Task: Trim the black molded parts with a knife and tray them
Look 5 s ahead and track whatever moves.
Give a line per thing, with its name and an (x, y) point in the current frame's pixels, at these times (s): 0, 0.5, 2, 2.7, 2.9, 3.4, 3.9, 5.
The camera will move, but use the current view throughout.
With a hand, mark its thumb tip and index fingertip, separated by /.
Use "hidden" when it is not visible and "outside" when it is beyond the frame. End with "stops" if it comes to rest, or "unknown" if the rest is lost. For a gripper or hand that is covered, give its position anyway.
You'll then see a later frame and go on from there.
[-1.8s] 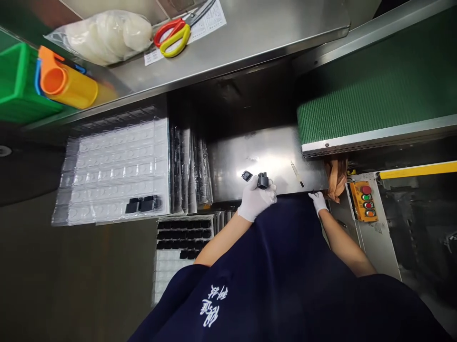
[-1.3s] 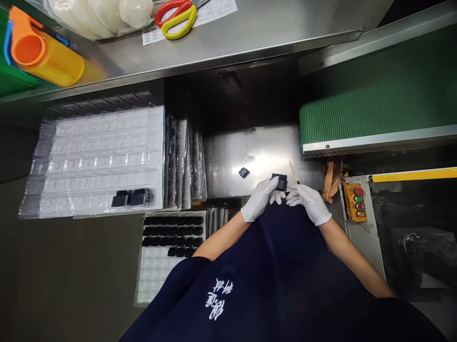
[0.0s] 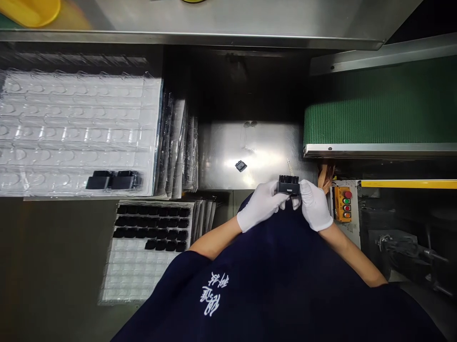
black molded part: (288, 186) (285, 191) (296, 199) (304, 203) (295, 206) (290, 201) (296, 205) (316, 211)
left hand: (290, 194)/(286, 198) (290, 197)/(285, 207) (290, 196)/(285, 201) (290, 185)/(290, 197) (294, 190)/(284, 200) (280, 180)/(279, 199) (290, 184)/(280, 200) (345, 236)/(341, 198)
right hand: (301, 180)/(297, 199) (280, 208)/(292, 208) (283, 210)/(284, 190) (301, 203)/(299, 197) (300, 199)/(291, 198) (294, 198)/(292, 184) (298, 199)/(286, 193) (338, 209)/(312, 218)

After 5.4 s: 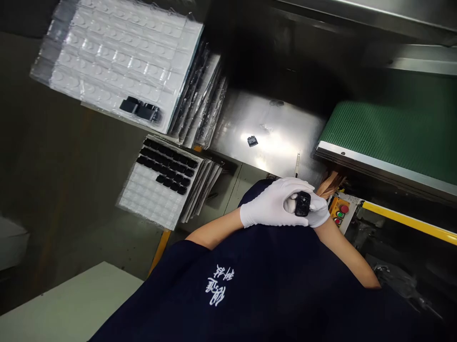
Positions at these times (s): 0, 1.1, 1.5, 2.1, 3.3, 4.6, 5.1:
black molded part: (302, 203) (196, 180) (141, 174) (152, 176) stops
black molded part: (252, 141) (252, 141) (252, 141) (252, 141) (256, 152) (237, 165) (234, 163)
left hand: (309, 227)/(314, 194) (181, 170)/(185, 172) (94, 177)/(112, 184) (158, 166)/(164, 172) (263, 154)/(261, 158) (242, 178)/(238, 185) (235, 173)/(231, 184)
right hand: (306, 201)/(287, 198) (245, 161)/(250, 156) (210, 167)/(218, 166) (222, 167)/(229, 167) (270, 174)/(268, 174) (226, 174)/(243, 186) (224, 178)/(243, 187)

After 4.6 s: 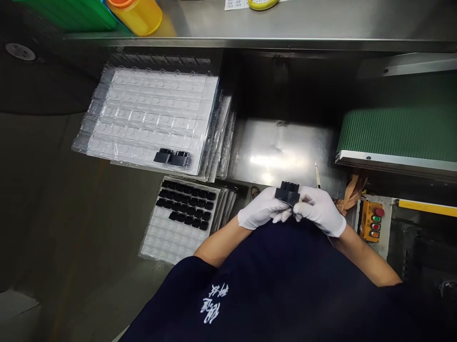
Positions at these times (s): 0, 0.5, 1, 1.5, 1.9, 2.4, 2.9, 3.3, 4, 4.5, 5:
black molded part: (287, 194) (283, 192) (285, 192) (295, 212) (299, 216) (287, 211) (287, 213) (283, 212) (295, 208) (306, 215) (298, 199)
left hand: (295, 205)/(288, 213) (289, 202)/(283, 213) (291, 203)/(288, 205) (290, 208)/(290, 209) (284, 207)/(282, 211) (287, 204)/(277, 213) (282, 201)/(281, 207) (280, 197)/(282, 205) (281, 193)/(279, 203) (312, 244)/(314, 198) (302, 214)/(302, 189)
right hand: (290, 206)/(298, 213) (281, 210)/(297, 213) (288, 204)/(294, 208) (284, 222)/(286, 204) (290, 223)/(292, 207) (294, 210)/(287, 202) (294, 209)/(285, 204) (290, 212)/(280, 206) (288, 213)/(290, 201) (315, 219)/(294, 210) (304, 202)/(292, 197)

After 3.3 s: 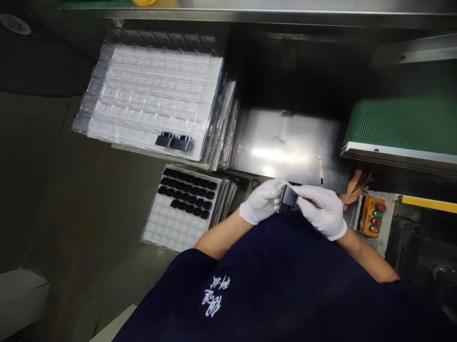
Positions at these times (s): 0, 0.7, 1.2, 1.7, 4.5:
black molded part: (288, 199) (300, 195) (311, 202) (303, 187) hidden
left hand: (285, 183)/(286, 193) (286, 179)/(283, 190) (316, 231)/(321, 185) (307, 202)/(308, 177) (324, 171)/(312, 181)
right hand: (295, 198)/(285, 192) (292, 201)/(295, 188) (321, 206)/(298, 197) (308, 190)/(296, 185) unknown

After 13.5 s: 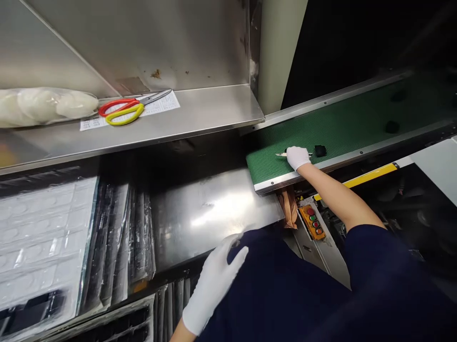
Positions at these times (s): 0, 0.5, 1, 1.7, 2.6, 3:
black molded part: (270, 195) (285, 154) stops
black molded part: (320, 150) hidden hidden (171, 273) (215, 266) (220, 261)
trimming knife with cream handle: (283, 155) hidden hidden (213, 261) (224, 247) (226, 248)
left hand: (244, 246)/(242, 234) (247, 249)/(248, 241) (250, 253)/(249, 238) (167, 288)/(205, 251) (233, 272)/(216, 269) (240, 272)/(218, 244)

